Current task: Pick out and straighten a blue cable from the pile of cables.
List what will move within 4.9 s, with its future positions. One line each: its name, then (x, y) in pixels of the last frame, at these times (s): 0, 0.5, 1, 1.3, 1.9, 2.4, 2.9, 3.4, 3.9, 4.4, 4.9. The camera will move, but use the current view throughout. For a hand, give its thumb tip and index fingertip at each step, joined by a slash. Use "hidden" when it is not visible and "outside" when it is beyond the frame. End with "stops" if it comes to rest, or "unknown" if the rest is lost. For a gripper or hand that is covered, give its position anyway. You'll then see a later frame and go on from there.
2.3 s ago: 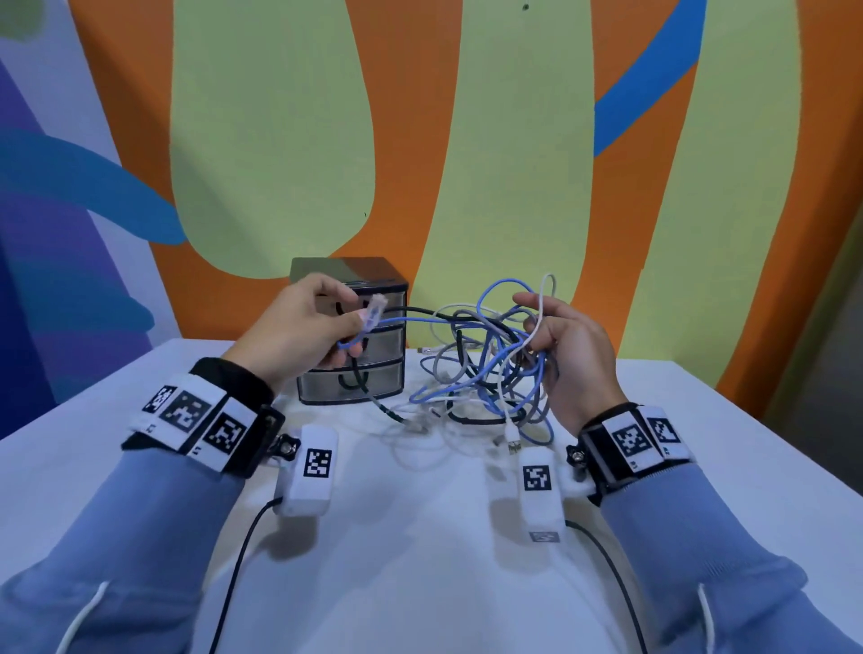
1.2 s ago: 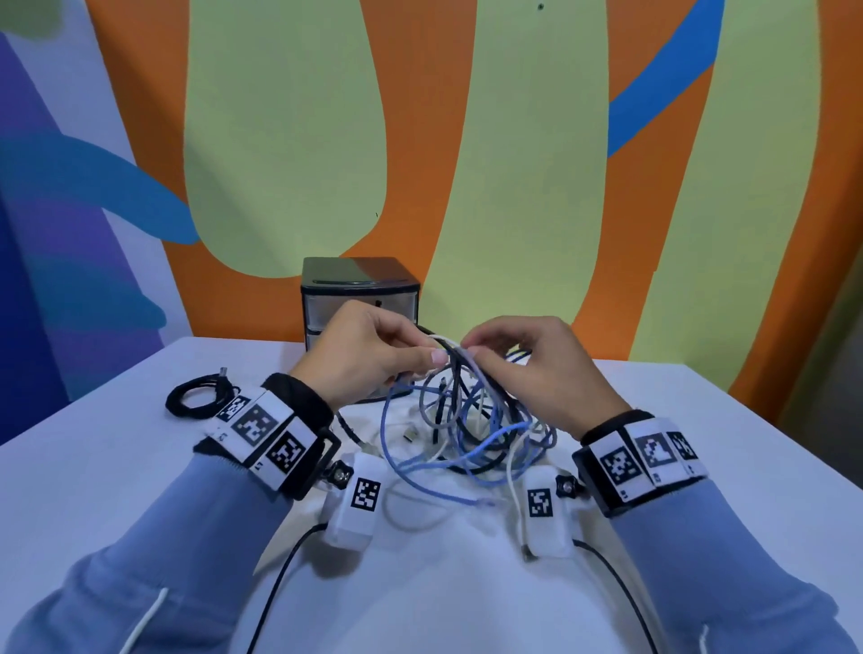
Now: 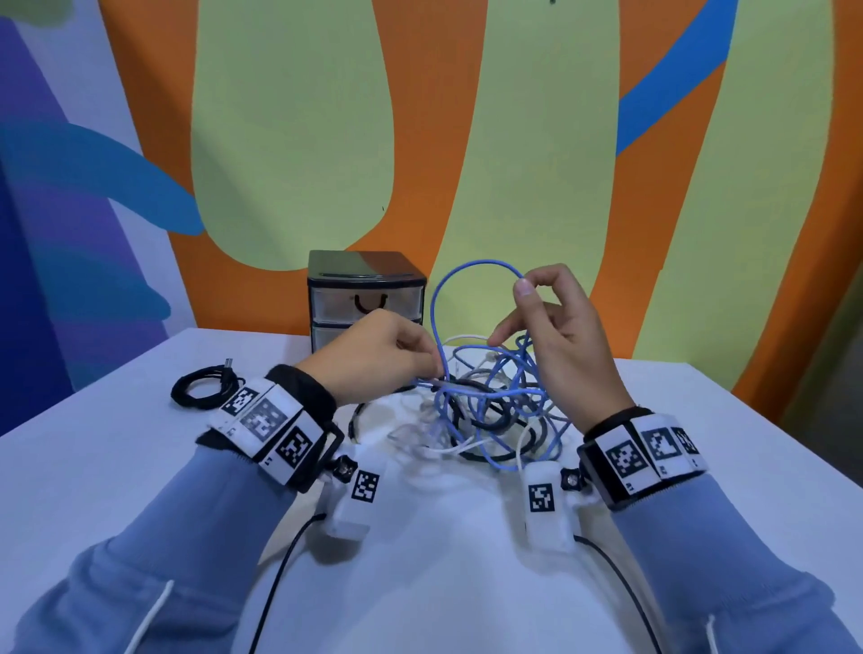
blue network cable: (465, 330) (456, 290) (495, 348) (496, 342) (445, 361) (452, 364) (451, 366) (461, 396) (462, 347) (457, 320) (466, 325)
tangled bundle of black, white and grey cables: (483, 405) (478, 423) (478, 423) (478, 423) (475, 420) (462, 422) (459, 420) (459, 422) (452, 400) (451, 409) (460, 403)
left hand: (439, 365)/(438, 380) (342, 241)/(340, 248) (492, 326)/(470, 330) (501, 366)/(476, 371) (468, 348)/(464, 361) (443, 323)/(445, 337) (446, 331)/(443, 347) (468, 356)/(472, 360) (464, 334)/(413, 366) (448, 289)/(450, 305) (380, 229)/(385, 228)
right hand: (524, 282)/(521, 295) (469, 336)/(470, 341) (488, 314)/(484, 323) (499, 306)/(507, 320) (482, 328)/(477, 318) (458, 376)/(472, 371) (453, 378)/(459, 389) (461, 372)/(479, 380) (499, 302)/(501, 302) (446, 339)/(447, 311) (462, 365)/(473, 350)

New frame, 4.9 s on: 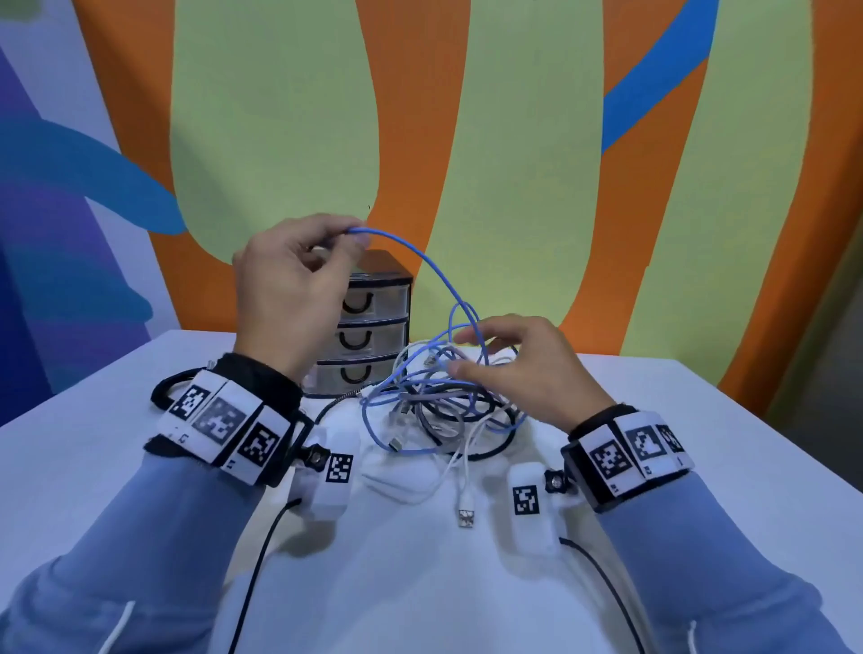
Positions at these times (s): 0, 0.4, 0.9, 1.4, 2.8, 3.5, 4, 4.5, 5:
blue network cable: (452, 324) (436, 355) (432, 358) (430, 358) (463, 314) (458, 351) (448, 392) (430, 393) (380, 361)
tangled bundle of black, white and grey cables: (445, 402) (443, 409) (439, 408) (441, 399) (423, 369) (421, 405) (430, 399) (433, 413) (454, 388)
left hand: (361, 226)/(367, 225) (401, 320)/(446, 267) (423, 319)/(425, 327) (426, 330)/(428, 341) (355, 333)/(382, 303) (420, 278)/(423, 264) (420, 271)/(425, 264) (425, 293)/(438, 322) (290, 217)/(309, 229)
right hand: (448, 363)/(460, 348) (464, 345)/(494, 368) (475, 386)/(461, 372) (473, 355)/(441, 357) (566, 269)/(569, 261) (491, 299)/(440, 310) (442, 354)/(448, 339) (442, 332)/(441, 341) (489, 335)/(492, 334)

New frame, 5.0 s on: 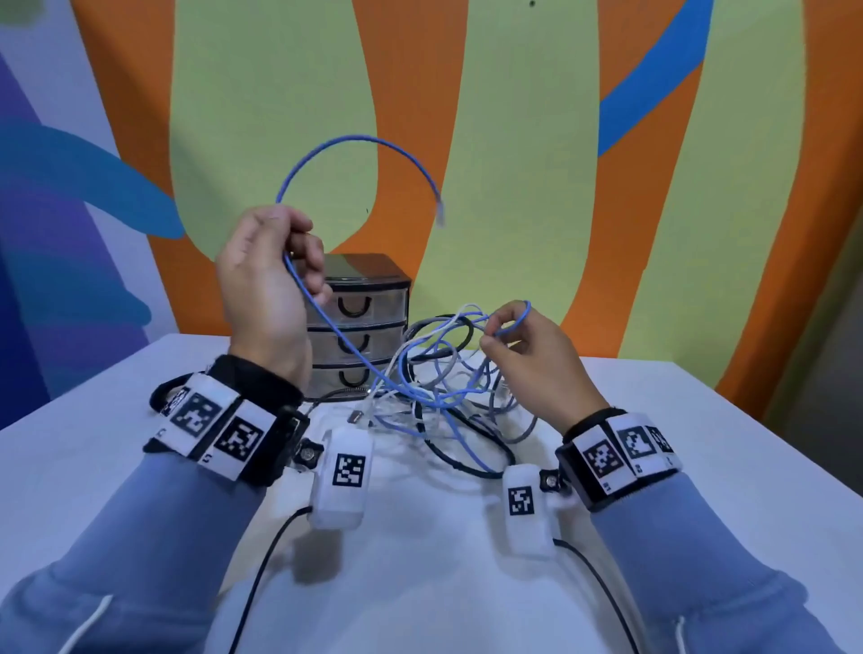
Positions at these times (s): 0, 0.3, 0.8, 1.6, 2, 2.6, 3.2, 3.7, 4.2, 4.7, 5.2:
blue network cable: (378, 364) (379, 366) (380, 377) (396, 376) (409, 372) (449, 404) (443, 408) (419, 348) (430, 362) (405, 321) (450, 300)
tangled bundle of black, white and grey cables: (452, 391) (456, 386) (437, 404) (436, 397) (434, 390) (455, 391) (447, 395) (429, 382) (426, 389) (431, 383) (433, 393)
left hand: (288, 222)/(307, 233) (297, 229)/(313, 241) (331, 247)/(333, 268) (370, 257)/(372, 275) (386, 263)/(392, 275) (466, 290)/(477, 283) (447, 325)/(443, 329) (346, 287)/(356, 238) (414, 263)/(418, 258) (282, 259)/(288, 261) (368, 278)/(385, 154)
right hand: (487, 338)/(489, 338) (488, 330)/(505, 340) (450, 389)/(474, 399) (441, 391)/(461, 405) (442, 396)/(458, 403) (466, 328)/(464, 333) (446, 332)/(459, 333) (455, 330)/(456, 352) (437, 350)/(465, 371) (471, 343)/(478, 362) (476, 318)/(487, 344)

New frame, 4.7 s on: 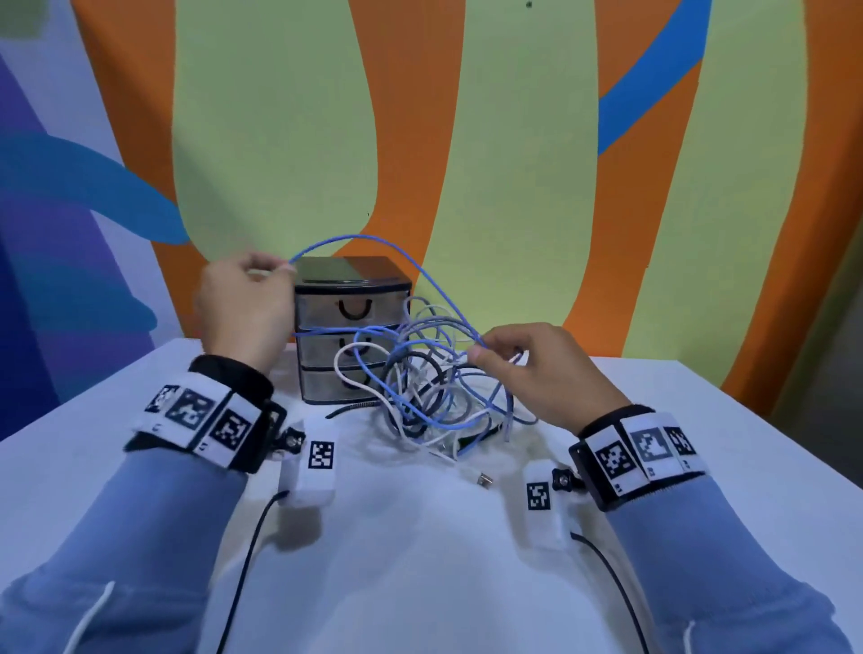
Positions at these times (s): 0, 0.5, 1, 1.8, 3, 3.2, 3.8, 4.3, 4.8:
blue network cable: (405, 324) (448, 302) (423, 314) (415, 395) (463, 336) (465, 330) (415, 325) (420, 355) (396, 351)
tangled bundle of black, white and grey cables: (431, 384) (432, 395) (431, 394) (425, 409) (444, 384) (446, 385) (450, 385) (441, 401) (439, 436)
left hand: (282, 263)/(288, 265) (367, 281)/(381, 158) (360, 258)/(373, 308) (409, 353)/(419, 350) (435, 339)/(404, 291) (429, 321)/(405, 314) (267, 234)/(295, 212) (300, 263)/(326, 264) (382, 276)/(380, 285)
right hand: (471, 344)/(479, 363) (476, 319)/(487, 345) (504, 277)/(491, 301) (409, 380)/(406, 346) (481, 322)/(480, 319) (472, 331)/(483, 319) (510, 341)/(511, 340) (484, 344)/(537, 222) (371, 391)/(369, 335)

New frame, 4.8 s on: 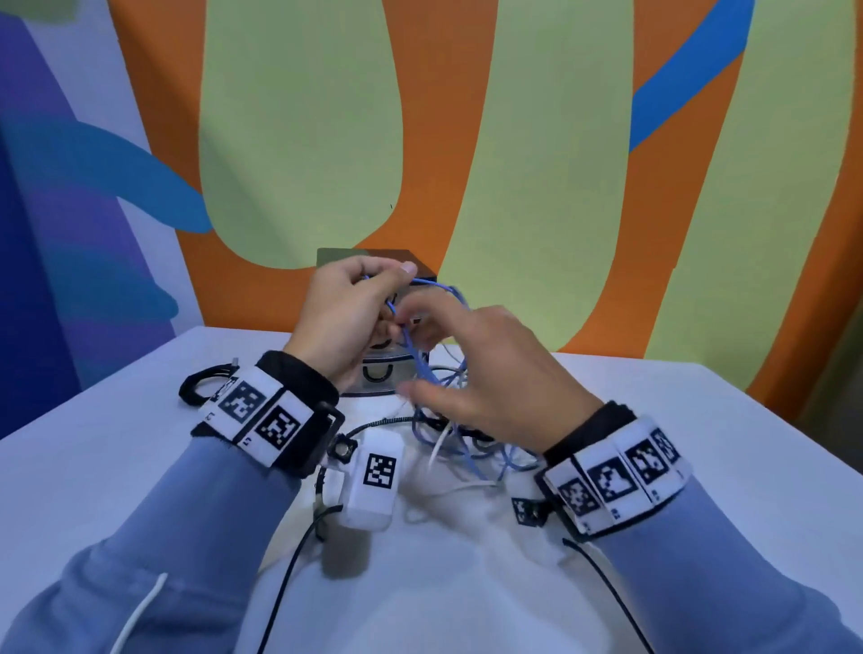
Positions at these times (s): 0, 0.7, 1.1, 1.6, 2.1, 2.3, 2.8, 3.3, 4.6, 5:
blue network cable: (425, 344) (426, 340) (425, 320) (481, 358) (411, 281) (414, 290) (462, 379) (432, 336) (485, 342) (422, 302)
tangled bundle of black, white and grey cables: (465, 432) (473, 409) (478, 406) (484, 411) (490, 406) (489, 408) (492, 413) (489, 418) (502, 416) (496, 406)
left hand: (411, 268)/(409, 277) (375, 250)/(374, 256) (307, 220)/(302, 227) (503, 334)/(515, 292) (271, 182)/(288, 198) (292, 218)/(301, 244) (448, 360)/(494, 325) (419, 215)/(412, 234) (486, 321)/(471, 312) (344, 180)/(341, 205)
right hand: (400, 384)/(399, 326) (478, 365)/(442, 331) (483, 347)/(495, 362) (479, 319)/(476, 333) (507, 321)/(505, 343) (489, 351)/(504, 336) (467, 369)/(462, 339) (459, 374)/(459, 374) (478, 329)/(488, 327) (501, 355)/(504, 355)

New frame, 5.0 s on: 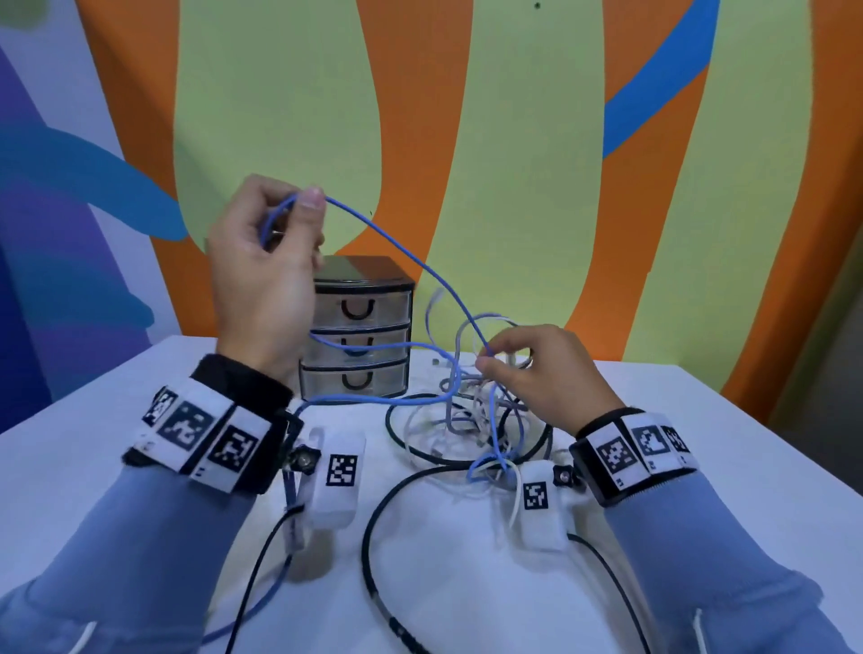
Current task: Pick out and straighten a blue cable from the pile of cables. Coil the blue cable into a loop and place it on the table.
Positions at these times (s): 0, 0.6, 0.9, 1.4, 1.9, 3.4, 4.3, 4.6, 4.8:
blue network cable: (398, 310) (427, 329) (439, 354) (374, 309) (421, 330) (438, 353) (446, 320) (450, 318) (463, 283)
tangled bundle of black, white and grey cables: (475, 411) (474, 409) (460, 421) (509, 406) stops
left hand: (315, 189)/(312, 215) (401, 291)/(439, 221) (448, 285)/(445, 300) (338, 205)/(356, 220) (428, 277)/(444, 269) (452, 361)/(466, 347) (437, 319)/(453, 319) (409, 315)/(391, 326) (394, 233)/(390, 248)
right hand: (479, 361)/(482, 361) (493, 307)/(485, 316) (458, 347)/(457, 342) (550, 365)/(544, 371) (471, 278)/(430, 325) (486, 248)/(480, 184) (487, 291)/(466, 256) (501, 297)/(468, 265) (507, 317)/(450, 322)

